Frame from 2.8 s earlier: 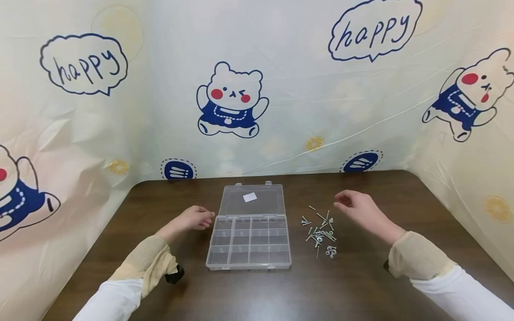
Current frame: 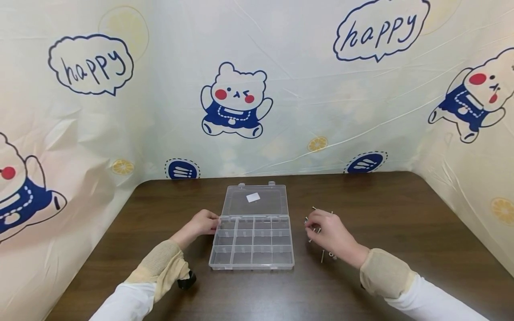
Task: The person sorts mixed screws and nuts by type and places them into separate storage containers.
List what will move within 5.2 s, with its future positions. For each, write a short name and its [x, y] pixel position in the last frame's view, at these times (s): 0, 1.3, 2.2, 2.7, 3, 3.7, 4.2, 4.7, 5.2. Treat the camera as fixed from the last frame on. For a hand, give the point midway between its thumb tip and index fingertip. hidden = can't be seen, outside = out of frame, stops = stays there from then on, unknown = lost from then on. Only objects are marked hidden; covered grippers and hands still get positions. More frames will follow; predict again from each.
short silver screw: [308, 229] [283, 214] [285, 233] stops
short silver screw: hidden hidden hidden [307, 224] [305, 224] [303, 225] [294, 217] [281, 216] [277, 233]
right hand: [300, 229] [275, 214] [288, 218] [296, 222] [296, 223] [297, 224] [285, 218] [274, 218] [282, 222]

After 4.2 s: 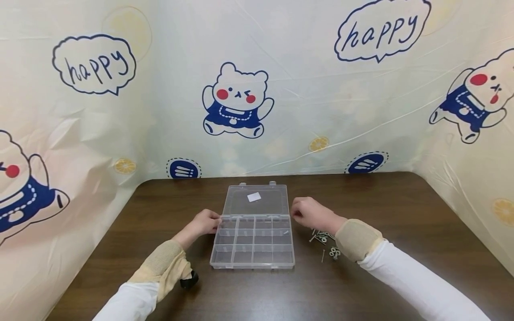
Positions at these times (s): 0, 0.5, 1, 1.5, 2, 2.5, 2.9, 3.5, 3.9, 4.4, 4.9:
short silver screw: [295, 217] [281, 216] [278, 232] stops
silver nut: hidden hidden hidden hidden hidden hidden [314, 231] [304, 221] [295, 211] [281, 215] [275, 226]
right hand: [286, 217] [275, 218] [282, 222] [301, 227] [313, 232] [315, 235] [312, 233] [299, 222] [287, 215] [276, 217] [283, 218]

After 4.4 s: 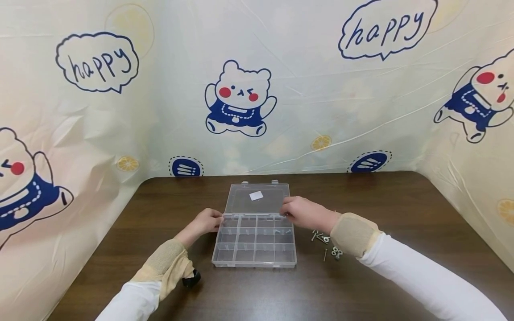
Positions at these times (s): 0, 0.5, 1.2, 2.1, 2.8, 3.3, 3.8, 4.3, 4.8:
silver nut: [283, 214] [278, 224] stops
silver nut: hidden hidden hidden [335, 220] [332, 217] [312, 211] [293, 210] [286, 220] [286, 220]
right hand: [278, 216] [285, 217] [313, 214] [330, 221] [327, 218] [306, 215] [286, 213] [281, 213] [296, 217]

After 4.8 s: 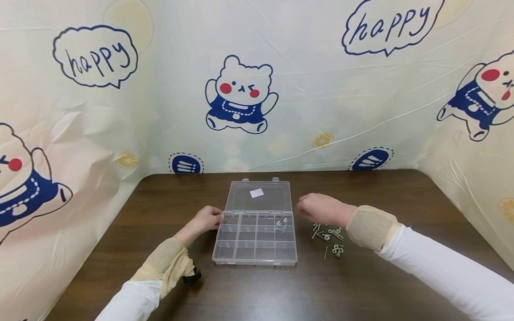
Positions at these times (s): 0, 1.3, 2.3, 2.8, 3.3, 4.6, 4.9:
silver nut: hidden [325, 217] [319, 208] [304, 206] [289, 211] [282, 221] [282, 221]
right hand: [297, 215] [325, 218] [315, 210] [299, 210] [282, 215] [309, 229] [312, 231]

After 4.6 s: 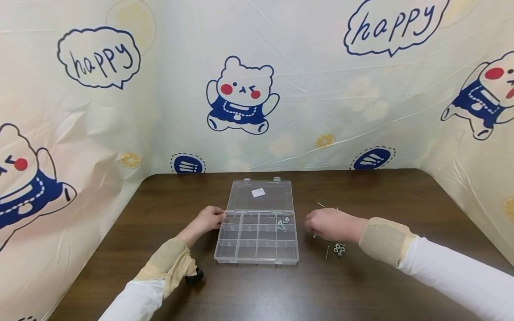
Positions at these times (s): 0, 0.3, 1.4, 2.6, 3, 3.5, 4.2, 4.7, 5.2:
silver nut: [342, 252] [342, 252] hidden [338, 255] [332, 238] [313, 219] [288, 214] [287, 216] [290, 220]
right hand: [308, 233] [312, 234] [332, 250] [335, 257] [327, 239] [308, 221] [282, 216] [281, 217] [296, 218]

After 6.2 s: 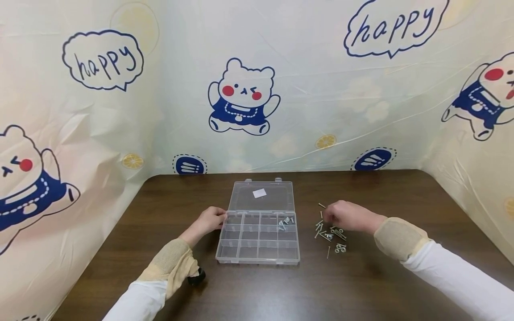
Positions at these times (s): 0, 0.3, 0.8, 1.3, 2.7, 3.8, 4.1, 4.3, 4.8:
long silver screw: hidden hidden [329, 224] [328, 223] [306, 205] [284, 228] [285, 238] stops
right hand: [324, 223] [327, 226] [326, 228] [326, 226] [300, 206] [278, 229] [281, 229] [287, 224] [304, 209]

